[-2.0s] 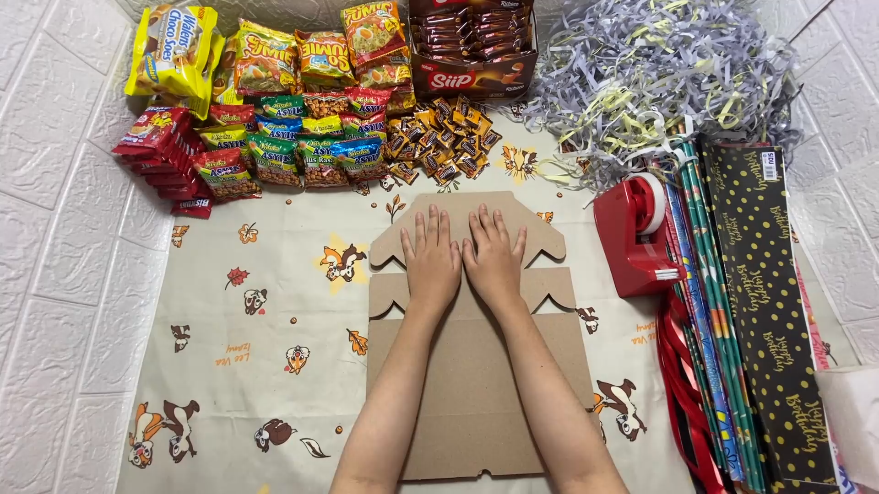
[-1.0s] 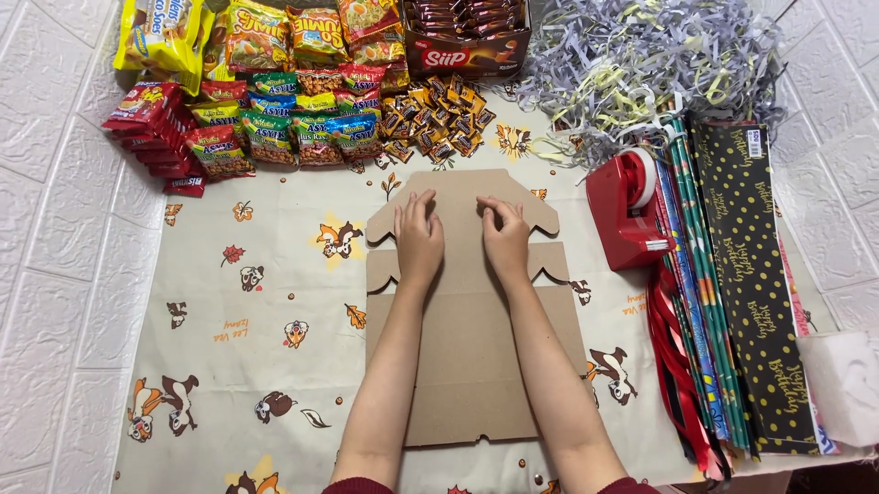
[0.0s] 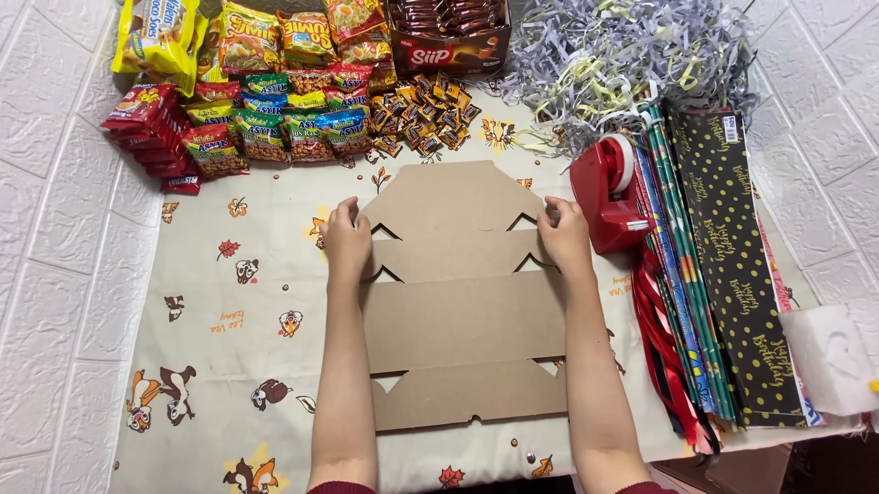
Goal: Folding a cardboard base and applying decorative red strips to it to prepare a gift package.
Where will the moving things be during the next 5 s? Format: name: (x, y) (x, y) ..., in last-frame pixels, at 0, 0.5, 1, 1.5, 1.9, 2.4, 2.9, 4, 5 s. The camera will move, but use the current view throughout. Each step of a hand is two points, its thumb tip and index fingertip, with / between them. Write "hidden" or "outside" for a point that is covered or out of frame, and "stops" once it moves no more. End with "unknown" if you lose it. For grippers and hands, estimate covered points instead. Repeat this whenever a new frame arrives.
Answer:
brown cardboard box blank with red patterned reverse: (460, 290) (459, 290) (458, 287) (459, 282) (461, 278) (454, 268) (448, 252) (456, 269) (453, 266)
left hand: (360, 218)/(355, 202) (383, 214)/(375, 198) (383, 215)/(375, 197) (383, 211)/(372, 190) (380, 203)/(365, 193) (389, 232)/(381, 221) (365, 214)/(354, 195) (376, 234)/(338, 200) (508, 303)/(515, 266)
right hand: (542, 216)/(547, 200) (517, 194)/(519, 183) (512, 190)/(519, 177) (516, 182)/(524, 171) (522, 177)/(535, 167) (539, 165)/(543, 158) (540, 207)/(545, 192) (555, 347)/(581, 312) (543, 361)/(552, 315)

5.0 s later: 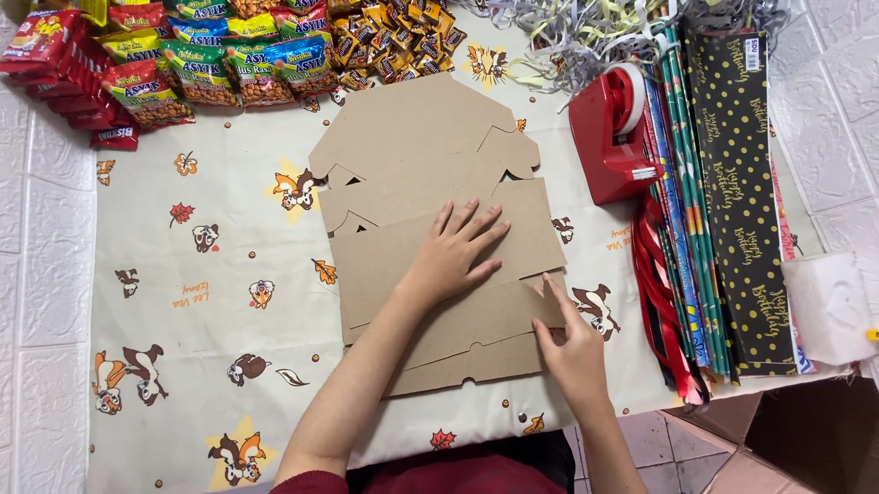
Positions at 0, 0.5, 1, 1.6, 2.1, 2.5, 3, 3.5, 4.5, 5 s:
brown cardboard box blank with red patterned reverse: (439, 222) (442, 220) (456, 241) (451, 233) (449, 213) (445, 205) (445, 207) (440, 196) stops
flat brown cardboard box blank: (444, 254) (444, 254) (444, 254) (451, 250) (449, 229) (445, 219) stops
left hand: (500, 262)/(507, 222) (499, 264)/(509, 228) (449, 221)/(448, 201) (353, 185)/(334, 178) (344, 170)/(334, 164) (349, 160)/(323, 152) (504, 270)/(516, 227) (495, 257)/(502, 215) (483, 252)/(498, 216) (481, 303)/(497, 216)
right hand: (537, 325)/(549, 276) (511, 329)/(518, 273) (550, 186)/(567, 186) (545, 188)/(553, 200) (544, 177)/(546, 182) (536, 166)/(542, 171) (547, 200)/(552, 202) (546, 233)/(558, 242) (486, 298)/(494, 280) (509, 282)/(512, 256)

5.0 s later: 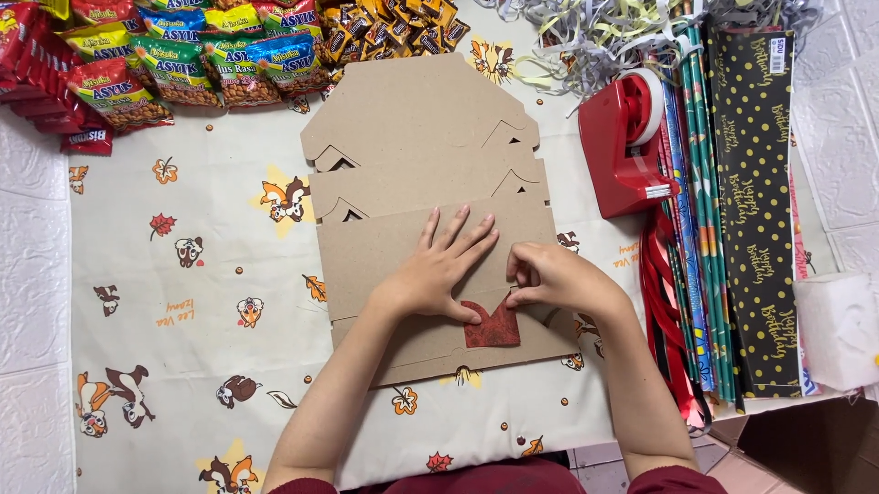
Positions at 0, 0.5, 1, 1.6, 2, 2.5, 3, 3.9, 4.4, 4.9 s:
left hand: (480, 326)/(499, 233) (493, 334)/(499, 233) (491, 335)/(499, 232) (492, 336)/(499, 232) (493, 337)/(500, 232) (494, 337)/(500, 232) (496, 337)/(500, 231) (497, 335)/(499, 233) (390, 219)/(403, 202) (337, 357)/(333, 327)
right hand: (510, 305)/(514, 277) (506, 312)/(512, 274) (512, 349)/(513, 276) (503, 318)/(517, 279) (504, 297)/(515, 278) (512, 357)/(513, 282) (510, 316)/(517, 281) (513, 295)/(512, 275) (447, 300)/(443, 294) (447, 307)/(405, 306)

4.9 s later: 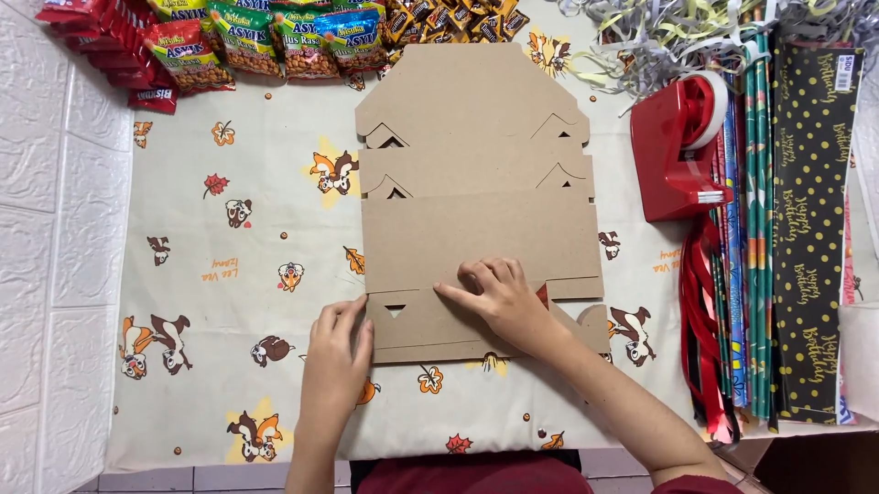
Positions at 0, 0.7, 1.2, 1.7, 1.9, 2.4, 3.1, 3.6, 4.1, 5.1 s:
left hand: (367, 326)/(365, 297) (464, 374)/(443, 316) (417, 316)/(436, 259) (415, 329)/(459, 218) (417, 325)/(458, 219) (418, 323)/(458, 219) (418, 310)/(458, 219) stops
right hand: (479, 290)/(438, 284) (475, 289)/(444, 269) (457, 301)/(455, 305) (453, 301)/(452, 303) (436, 324)/(429, 322) (433, 330)/(431, 333) (436, 322)/(425, 321) (424, 326)/(415, 319) (420, 335)/(419, 333) (542, 258)/(512, 253)

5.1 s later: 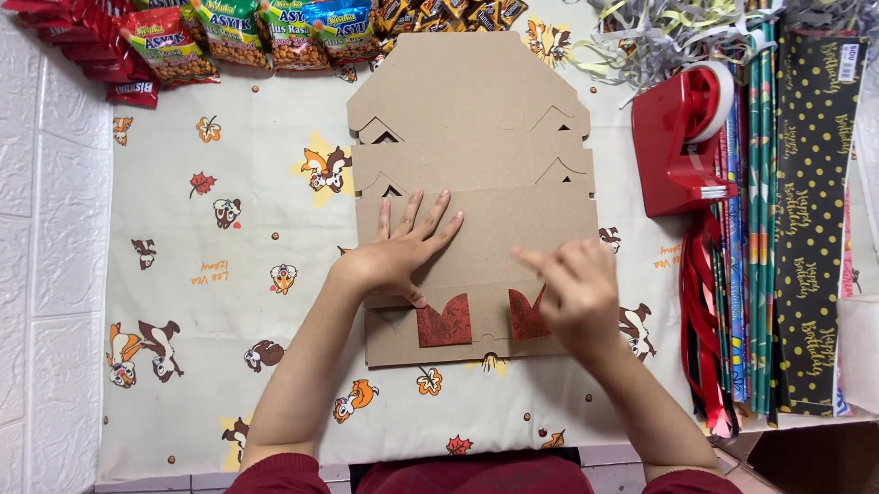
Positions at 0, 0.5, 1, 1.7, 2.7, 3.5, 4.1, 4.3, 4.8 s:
left hand: (417, 318)/(460, 219) (493, 255)/(506, 213) (514, 251)/(527, 209) (514, 249)/(531, 213) (513, 240)/(527, 199) (508, 242)/(524, 212) (509, 245)/(522, 217) (510, 244)/(523, 216) (508, 241)/(529, 207)
right hand: (548, 260)/(518, 255) (599, 230)/(590, 203) (593, 233)/(593, 204) (555, 250)/(571, 202) (543, 249)/(528, 210) (560, 266)/(529, 225) (563, 242)/(526, 200) (558, 236)/(526, 198) (565, 273)/(534, 235)

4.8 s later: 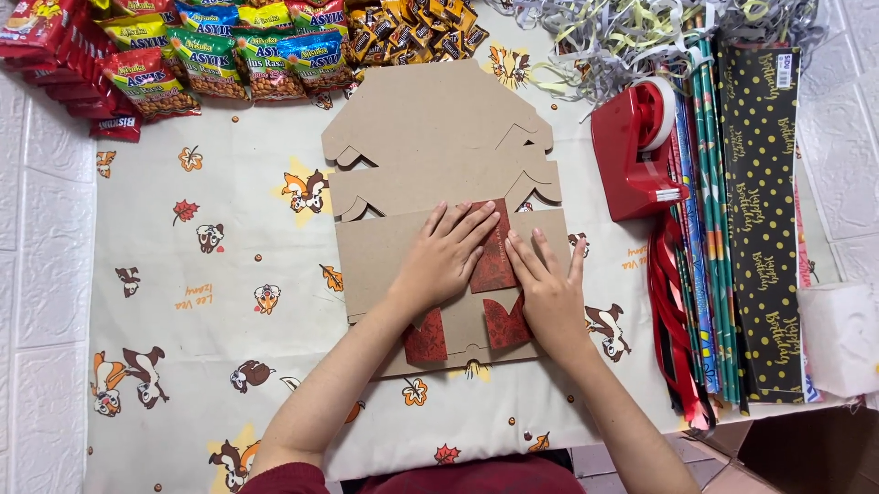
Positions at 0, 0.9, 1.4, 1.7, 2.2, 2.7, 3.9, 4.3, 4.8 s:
left hand: (481, 250)/(499, 217) (480, 251)/(497, 218) (469, 233)/(470, 196) (385, 188)/(391, 173) (350, 219)/(345, 218) (354, 232)/(339, 208) (405, 235)/(398, 194) (420, 246)/(405, 211) (401, 237)/(385, 174)
right hand: (538, 278)/(506, 243) (534, 298)/(512, 277) (524, 258)/(493, 239) (466, 249)/(448, 223) (460, 250)/(445, 225) (460, 250)/(445, 223) (460, 251)/(443, 222) (456, 257)/(426, 242) (460, 261)/(427, 244)

